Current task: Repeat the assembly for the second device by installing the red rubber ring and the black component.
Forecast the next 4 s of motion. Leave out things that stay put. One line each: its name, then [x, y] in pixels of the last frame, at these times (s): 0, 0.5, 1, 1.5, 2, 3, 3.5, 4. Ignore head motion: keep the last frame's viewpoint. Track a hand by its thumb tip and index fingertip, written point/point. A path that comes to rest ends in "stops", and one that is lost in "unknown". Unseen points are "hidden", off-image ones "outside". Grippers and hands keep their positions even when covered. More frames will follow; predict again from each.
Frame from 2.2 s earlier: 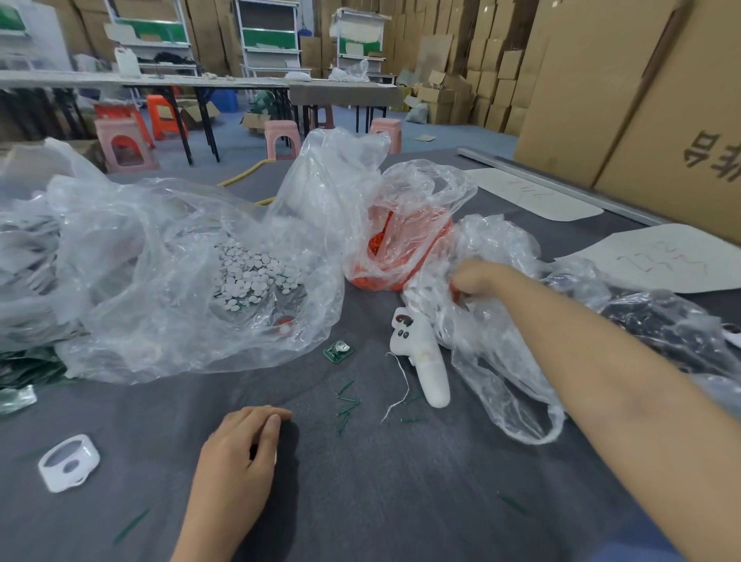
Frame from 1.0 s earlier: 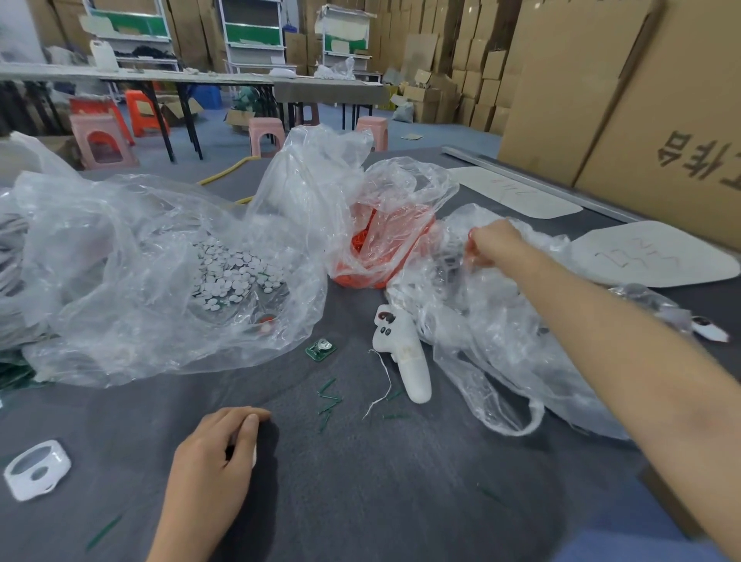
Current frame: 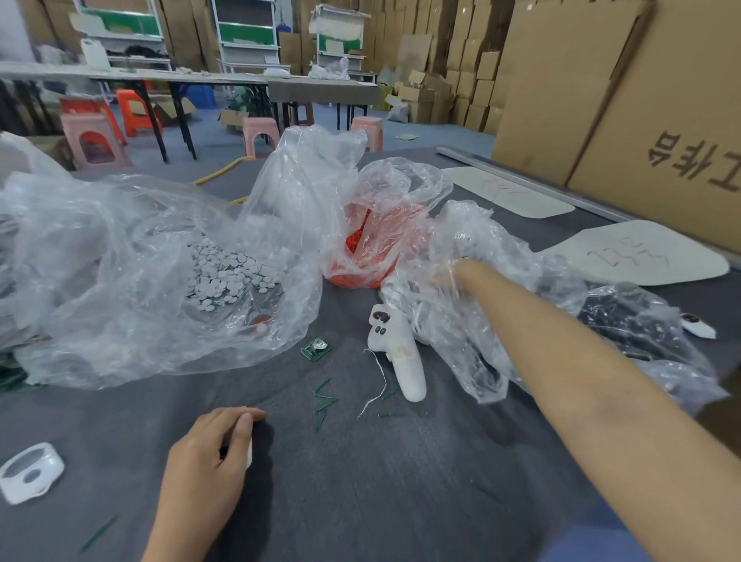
white plastic device shell: hidden hidden [286, 429] [289, 449] [288, 454] [289, 447] stops
red rubber ring: hidden [488, 217] [291, 410] [309, 408] [284, 426] stops
left hand: [245, 424]/[266, 423] [282, 444]/[284, 429] [265, 450]/[264, 385] [290, 446]/[283, 425] [269, 435]/[276, 429] [303, 464]/[277, 404] [305, 464]/[275, 397] [304, 463]/[281, 407]
right hand: [441, 282]/[448, 282] [506, 209]/[496, 211] [291, 409]/[273, 406] [313, 400]/[295, 384] [283, 436]/[273, 415] [288, 437]/[285, 422] [292, 435]/[287, 419] [287, 438]/[284, 422]

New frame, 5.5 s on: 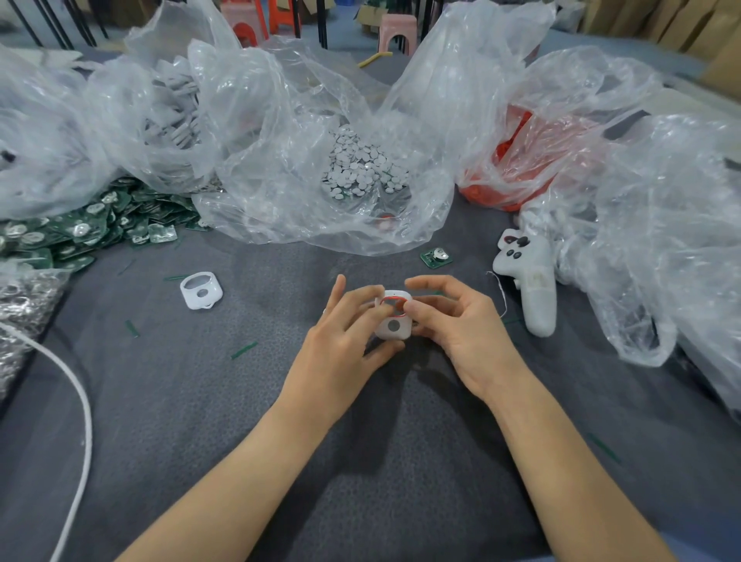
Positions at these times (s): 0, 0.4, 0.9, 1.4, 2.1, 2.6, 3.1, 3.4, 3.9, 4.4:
left hand: [393, 340]/[383, 309] [394, 315]/[380, 266] [376, 311]/[385, 287] [378, 316]/[385, 284] [385, 323]/[392, 296] [382, 321]/[390, 294] [383, 321]/[392, 296] [382, 320]/[392, 295] [384, 316]/[388, 294] [385, 318]/[394, 295]
right hand: [403, 306]/[404, 288] [405, 303]/[401, 287] [397, 304]/[399, 285] [398, 306]/[398, 295] [408, 302]/[409, 302] [410, 298]/[409, 297] [409, 301]/[409, 299] [406, 300]/[406, 299] [402, 299]/[401, 299] [408, 298]/[409, 296]

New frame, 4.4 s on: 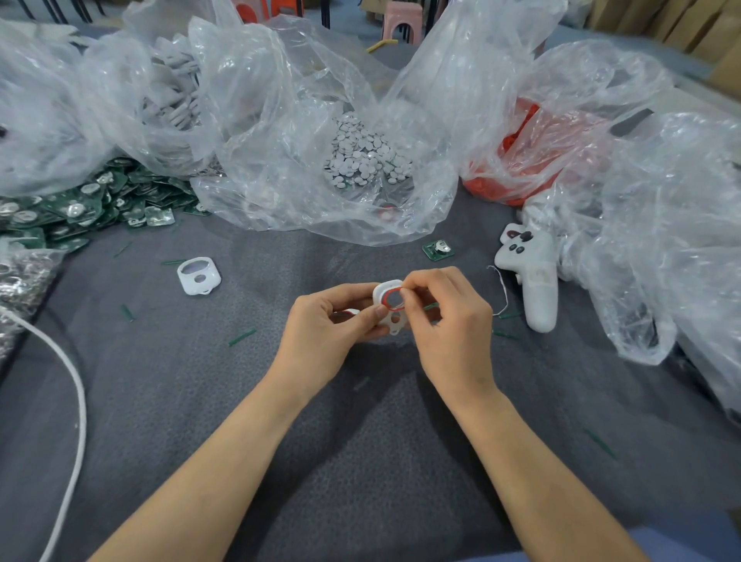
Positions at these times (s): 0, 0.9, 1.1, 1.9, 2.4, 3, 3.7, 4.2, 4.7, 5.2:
white plastic device shell: [391, 306] [389, 310] [390, 311] [387, 317] [386, 320] [381, 292] [415, 313] [406, 306] [408, 306] [413, 303]
red rubber ring: [393, 298] [386, 300] [387, 302] [380, 309] [381, 314] hidden hidden hidden hidden hidden
black oval component: hidden hidden hidden hidden hidden hidden hidden hidden [740, 240] [548, 231]
left hand: [386, 309]/[396, 285] [384, 307]/[397, 289] [384, 310]/[396, 291] [390, 319]/[396, 308] [379, 298]/[388, 304] [392, 289]/[381, 254] [410, 296]/[437, 297] [404, 290]/[428, 291] [406, 293]/[430, 290] [418, 299]/[431, 268]
right hand: [410, 289]/[410, 287] [389, 292]/[396, 288] [396, 294]/[396, 281] [382, 299]/[392, 301] [390, 308]/[384, 294] [384, 299]/[385, 288] outside [708, 256]/[694, 256] outside/[729, 245] [560, 233]/[566, 220]

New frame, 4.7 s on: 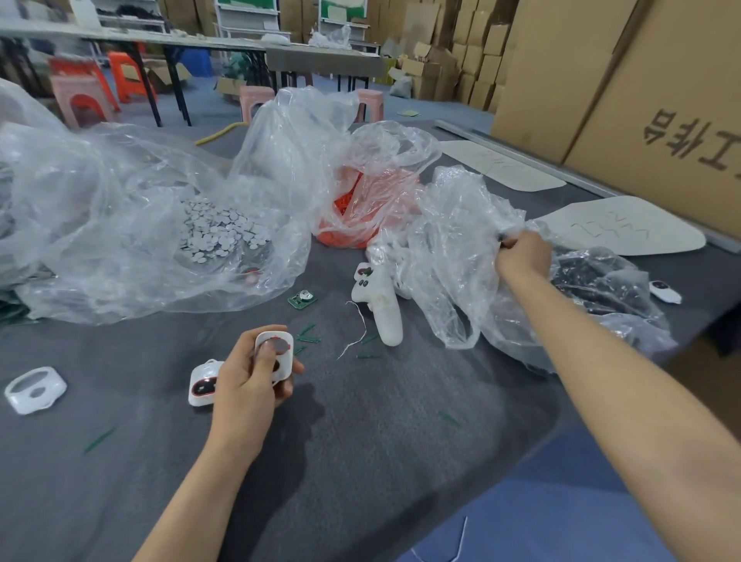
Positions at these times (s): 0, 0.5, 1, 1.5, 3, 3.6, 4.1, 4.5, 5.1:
white plastic device shell: [274, 355] [278, 351] [278, 349] [279, 346] [291, 346] [292, 352] stops
black oval component: [507, 242] [358, 267] [303, 319] [305, 335] [289, 336] [288, 342] [289, 348] stops
left hand: [272, 343]/[288, 336] [283, 346]/[285, 316] [284, 346]/[286, 320] [287, 342]/[290, 316] [294, 346]/[303, 341] [288, 346]/[288, 357] [287, 344]/[294, 353] [286, 349]/[293, 357] [288, 351]/[288, 353]
right hand: [512, 248]/[503, 247] [369, 266]/[365, 257] [305, 328]/[296, 311] [291, 333]/[307, 324] [293, 333]/[295, 316] [293, 340]/[289, 332] [294, 342]/[295, 342] [294, 346]/[295, 348] [298, 348]/[296, 348]

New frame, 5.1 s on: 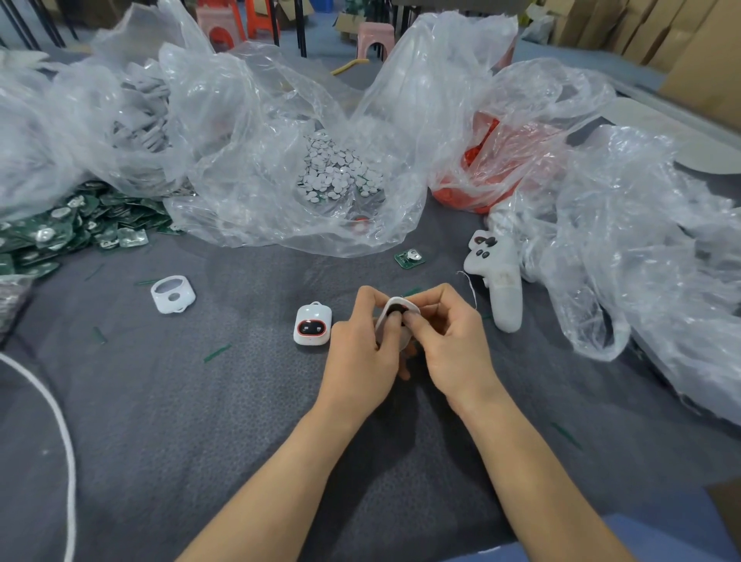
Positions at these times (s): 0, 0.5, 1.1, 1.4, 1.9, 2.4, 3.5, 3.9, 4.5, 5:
white plastic device shell: [397, 321] [415, 302] [400, 304] [402, 307] [409, 303] [365, 296] [360, 292] [360, 295] [366, 302] [367, 300]
black oval component: [396, 311] [398, 303] [401, 293] [403, 295] [409, 292] [356, 297] [351, 294] [349, 296] [353, 300] [358, 302]
small white button: hidden hidden hidden hidden hidden hidden [394, 208] [393, 236] [390, 294] [376, 294]
left hand: [393, 312]/[396, 316] [399, 333]/[421, 292] [392, 301]/[406, 298] [390, 308]/[405, 309] [400, 307]/[400, 285] [348, 303]/[365, 273] [347, 295]/[364, 276] [346, 298]/[364, 279] [359, 299]/[368, 280] [369, 306]/[369, 287]
right hand: [403, 312]/[403, 312] [415, 292]/[403, 305] [423, 291]/[400, 293] [421, 292]/[396, 291] [425, 287]/[411, 282] [407, 266]/[391, 257] [376, 211]/[377, 218] [400, 221]/[399, 223] [389, 296]/[394, 295] [377, 295]/[385, 299]

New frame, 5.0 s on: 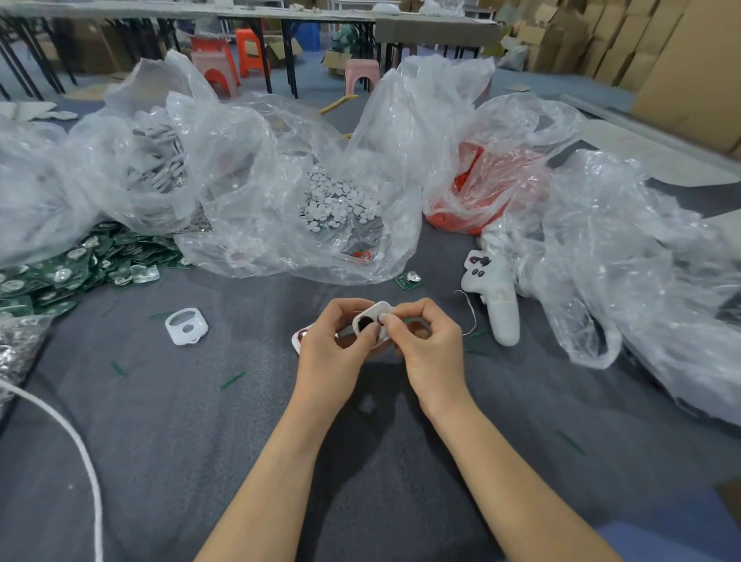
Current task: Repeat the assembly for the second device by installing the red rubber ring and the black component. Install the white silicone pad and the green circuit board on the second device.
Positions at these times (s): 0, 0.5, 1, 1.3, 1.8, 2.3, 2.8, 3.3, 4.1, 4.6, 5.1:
white plastic device shell: [374, 322] [378, 325] [381, 331] [381, 340] [372, 340] [372, 340] [372, 340] [372, 340] [365, 342] stops
black oval component: [366, 324] [367, 326] [369, 334] [367, 336] [364, 338] [361, 341] [361, 341] [361, 341] [358, 346] stops
small white button: [383, 316] [386, 320] [387, 327] [385, 329] [382, 333] [378, 336] stops
clear plastic bag of small buttons: [314, 200] [314, 200] [314, 200] [314, 200] [315, 199] [303, 181] [295, 183] [296, 187] [289, 190] stops
translucent white silicone pad: hidden hidden hidden hidden hidden hidden hidden hidden [418, 249] [425, 248] [371, 280]
bunch of translucent silicone pads: hidden hidden hidden hidden hidden [406, 202] [383, 198] [389, 227] [404, 296] [404, 296] hidden
left hand: [376, 327]/[375, 309] [380, 328]/[379, 311] [379, 335]/[380, 310] [387, 350]/[385, 313] [423, 254]/[437, 230] [303, 203]/[307, 202] [301, 200]/[315, 209] [317, 207]/[325, 204] [371, 348]/[358, 311] [362, 352]/[360, 319] [343, 326]/[338, 294]
right hand: [383, 317]/[391, 320] [386, 321]/[396, 309] [383, 325]/[384, 317] [388, 329]/[387, 329] [399, 305]/[396, 306] [413, 248]/[409, 225] [368, 198]/[394, 174] [398, 205]/[409, 202] [417, 247]/[416, 231] [424, 254]/[421, 244] [373, 291]/[367, 280]

